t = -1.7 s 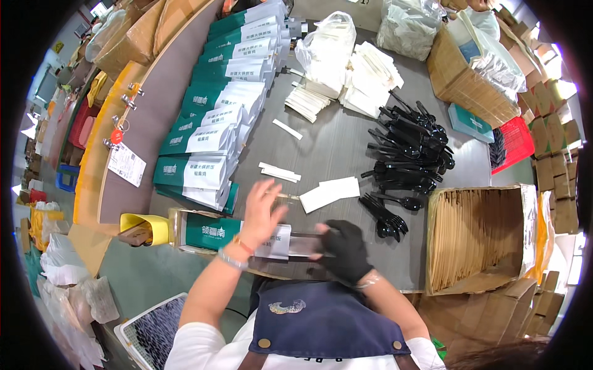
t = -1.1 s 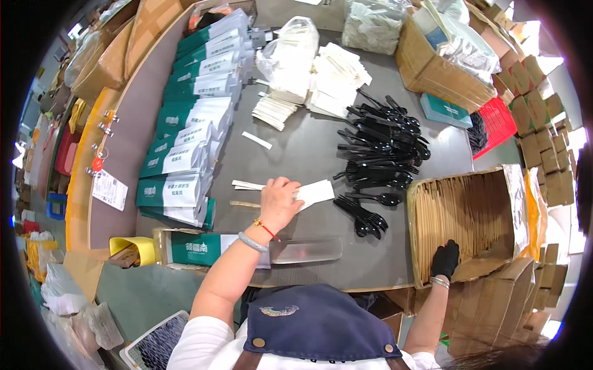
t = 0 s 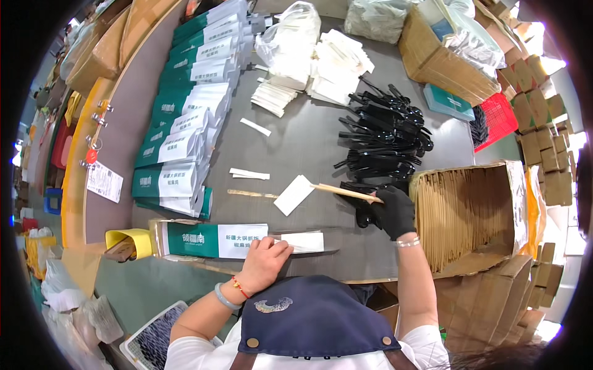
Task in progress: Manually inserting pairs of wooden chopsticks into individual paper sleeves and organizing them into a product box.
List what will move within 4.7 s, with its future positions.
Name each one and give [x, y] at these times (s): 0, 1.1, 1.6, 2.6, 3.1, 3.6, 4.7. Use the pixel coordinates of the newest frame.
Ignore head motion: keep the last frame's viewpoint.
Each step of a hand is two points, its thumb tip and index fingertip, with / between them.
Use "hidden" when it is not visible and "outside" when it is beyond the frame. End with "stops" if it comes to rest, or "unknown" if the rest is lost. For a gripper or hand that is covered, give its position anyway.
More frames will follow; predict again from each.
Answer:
metal guide scoop: [310, 240] [310, 240] [319, 227] [303, 242] stops
green and white paper sleeve: [218, 240] [234, 240] [172, 157] [165, 149] stops
white wrapped toothpick: [249, 171] [249, 171] [249, 171] [255, 172] [266, 171] hidden hidden
pair of wooden chopsticks: hidden hidden hidden hidden [458, 214] [342, 189] [300, 247]
black plastic spoon: hidden hidden hidden hidden hidden [360, 211] [298, 237]
left hand: [283, 259]/[290, 250] [287, 254]/[300, 230] [221, 199]/[221, 180] [247, 173]/[246, 173] [260, 178]/[259, 178] [290, 206]/[284, 196] [282, 258]/[283, 229]
right hand: [371, 204]/[372, 198] [297, 255]/[305, 238] [335, 250]/[348, 223] [436, 237]/[442, 236] [449, 239]/[450, 241] [368, 206]/[370, 203] [317, 251]/[307, 238]

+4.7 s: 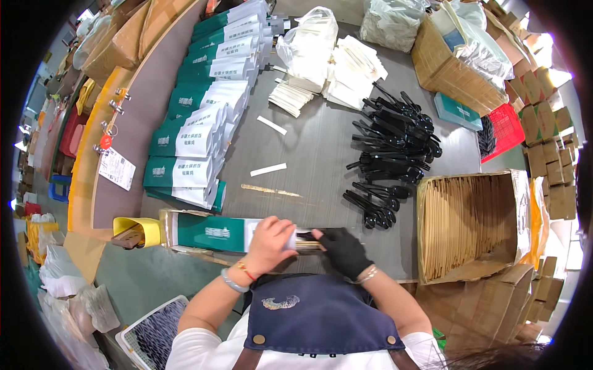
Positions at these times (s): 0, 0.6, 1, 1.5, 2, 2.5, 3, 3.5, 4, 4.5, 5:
metal guide scoop: [308, 240] [317, 242] [346, 239] [362, 247] stops
green and white paper sleeve: [238, 234] [249, 237] [182, 139] [189, 119] [189, 119] [189, 119] hidden hidden hidden hidden hidden
stack of green paper sleeves: [458, 111] [458, 111] [458, 111] [458, 111] [458, 111] [458, 111] [452, 118] [457, 108] [365, 225] [337, 205] [290, 211]
stack of white napkins: [348, 89] [348, 89] [348, 89] [349, 90] [320, 144] [321, 158] stops
left hand: [290, 255]/[293, 226] [293, 252]/[308, 242] [202, 180]/[204, 146] [220, 179]/[193, 136] [224, 164]/[196, 122] [211, 168]/[188, 134] [218, 175]/[204, 148] [286, 155]/[287, 126] [355, 220]/[361, 213] [329, 206]/[337, 196] [278, 205]/[288, 197]
right hand: [324, 250]/[316, 236] [316, 257]/[323, 233] [358, 254]/[373, 232] [338, 101]/[346, 73] [307, 160]/[316, 126] [420, 121]/[430, 107] [451, 113]/[450, 118] [455, 108]/[453, 109] [373, 249]/[378, 236] [367, 304]/[370, 302] [380, 315]/[385, 308]

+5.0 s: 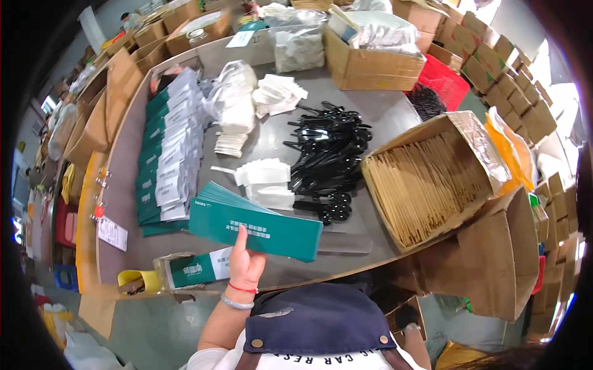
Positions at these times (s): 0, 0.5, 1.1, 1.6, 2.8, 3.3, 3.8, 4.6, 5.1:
metal guide scoop: [341, 243] [341, 243] [341, 243] [341, 243] [282, 252] [274, 253] [284, 243] stops
stack of green paper sleeves: [254, 227] [227, 246] [233, 261] [214, 264] stops
folded white napkin: hidden hidden hidden hidden hidden hidden hidden [285, 207] [283, 249]
pair of wooden chopsticks: hidden hidden hidden hidden hidden hidden hidden [418, 211] [313, 206]
left hand: [243, 224]/[250, 217] [226, 258]/[225, 242] [227, 274]/[228, 257] [235, 282]/[230, 246] [260, 259]/[237, 238] [260, 259]/[236, 237] [232, 210]/[229, 203] [271, 214]/[270, 208] [271, 255]/[271, 246]
right hand: [394, 308]/[397, 301] [290, 260]/[298, 216] [277, 272]/[275, 252] [265, 261]/[273, 251] [301, 265]/[293, 241] [293, 267]/[283, 243] [381, 208]/[389, 195] [393, 220]/[391, 222] [337, 211]/[339, 207]

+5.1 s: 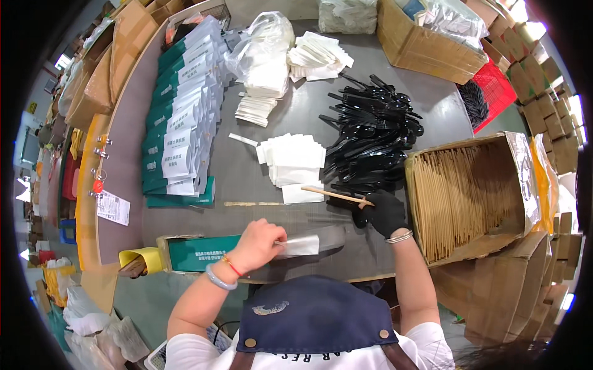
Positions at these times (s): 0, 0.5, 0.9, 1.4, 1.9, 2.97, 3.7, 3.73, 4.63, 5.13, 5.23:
metal guide scoop: [310, 242] [310, 242] [310, 242] [302, 244] [306, 243] [295, 245] stops
green paper sleeve: [215, 253] [218, 252] [229, 250] [235, 244] [173, 213] stops
bunch of wrapped toothpicks: [256, 109] [256, 109] [256, 109] [256, 109] [256, 109] [251, 111] [242, 187] stops
few white wrapped toothpicks: hidden hidden hidden hidden hidden hidden [256, 108] [256, 108] [250, 111] [255, 129] [247, 140]
pair of wooden chopsticks: [336, 195] [302, 239] [301, 249] hidden hidden hidden hidden hidden hidden hidden hidden
black plastic spoon: [354, 211] [307, 242] [293, 239] hidden hidden hidden hidden hidden hidden hidden hidden
left hand: [284, 250]/[285, 241] [269, 264]/[260, 234] [280, 264]/[279, 233] [277, 257]/[289, 244] [269, 249]/[243, 221] [254, 137]/[255, 119] [250, 148]/[250, 136] [251, 138]/[251, 126] [244, 111]/[245, 110] [246, 150]/[249, 148] [243, 160]/[244, 160]
right hand: [363, 206]/[365, 202] [327, 248]/[322, 232] [315, 251]/[311, 240] [308, 257]/[310, 231] [333, 260]/[337, 231] [325, 236]/[329, 210] [376, 225]/[382, 206] [380, 224]/[386, 206] [424, 218]/[431, 206] [431, 219]/[439, 206] [439, 219]/[448, 209]

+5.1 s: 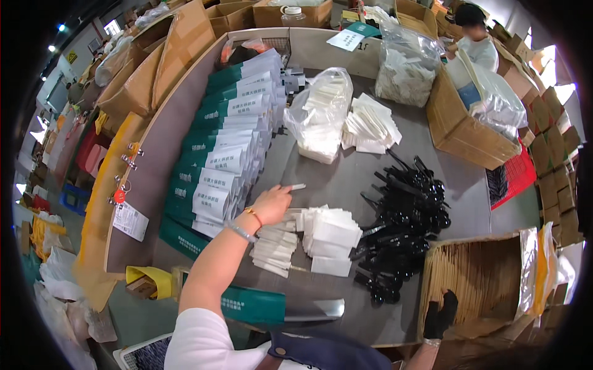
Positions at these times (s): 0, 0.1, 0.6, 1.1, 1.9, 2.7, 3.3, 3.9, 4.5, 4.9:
metal guide scoop: [312, 310] [312, 310] [312, 310] [312, 310] [312, 310] [312, 310] [323, 312] [293, 322] [330, 331] [330, 331]
green paper sleeve: [237, 302] [237, 302] [237, 302] [237, 302] [237, 302] [246, 303] [195, 252] stops
folded white napkin: [331, 266] [331, 266] [331, 265] [332, 269] [311, 312] hidden hidden hidden hidden hidden
few white wrapped toothpicks: [295, 188] [287, 200] hidden hidden hidden hidden hidden hidden hidden hidden
pair of wooden chopsticks: hidden hidden hidden [365, 265] [304, 297] hidden hidden hidden hidden hidden
left hand: [280, 204]/[283, 202] [276, 216]/[278, 215] [313, 267]/[315, 260] [314, 272]/[314, 262] [287, 326]/[296, 313] [290, 321]/[307, 299] [268, 297]/[259, 276] [276, 297]/[271, 274] [284, 265]/[281, 264] [316, 235]/[317, 233]
right hand: [435, 301]/[445, 291] [442, 301]/[452, 294] [454, 301]/[456, 301] [382, 285]/[387, 278] [332, 310]/[332, 296] [306, 322]/[312, 311] [343, 325]/[355, 304] [302, 322]/[307, 298] [450, 303]/[453, 303] [458, 306]/[463, 302]

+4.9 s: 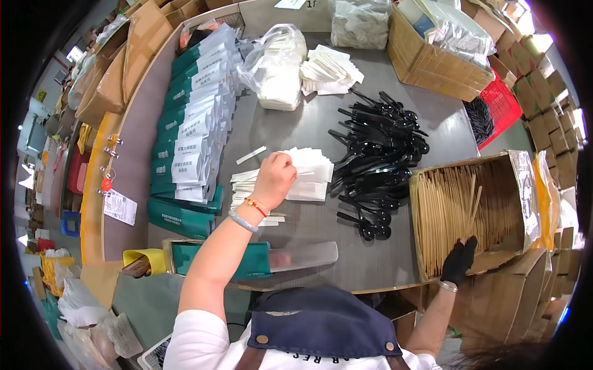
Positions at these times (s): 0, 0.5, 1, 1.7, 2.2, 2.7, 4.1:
metal guide scoop: [302, 255] [302, 255] [302, 255] [302, 255] [302, 255] [306, 240] [305, 256]
green paper sleeve: [222, 259] [222, 259] [222, 259] [219, 259] [234, 256] [178, 212] [178, 213]
folded white napkin: [307, 190] [301, 197] [303, 231] [303, 256] hidden hidden hidden
pair of wooden chopsticks: [473, 210] [355, 195] [364, 203] [313, 260] hidden hidden hidden
left hand: [292, 178]/[292, 175] [294, 210]/[290, 205] [293, 239]/[291, 236] [266, 278]/[265, 249] [285, 271]/[293, 239] [231, 237]/[233, 221] [291, 208]/[287, 202]
right hand: [460, 240]/[465, 236] [373, 215]/[377, 208] [373, 224]/[379, 217] [340, 262]/[330, 246] [301, 265]/[305, 253] [337, 259]/[346, 232] [452, 239]/[455, 238]

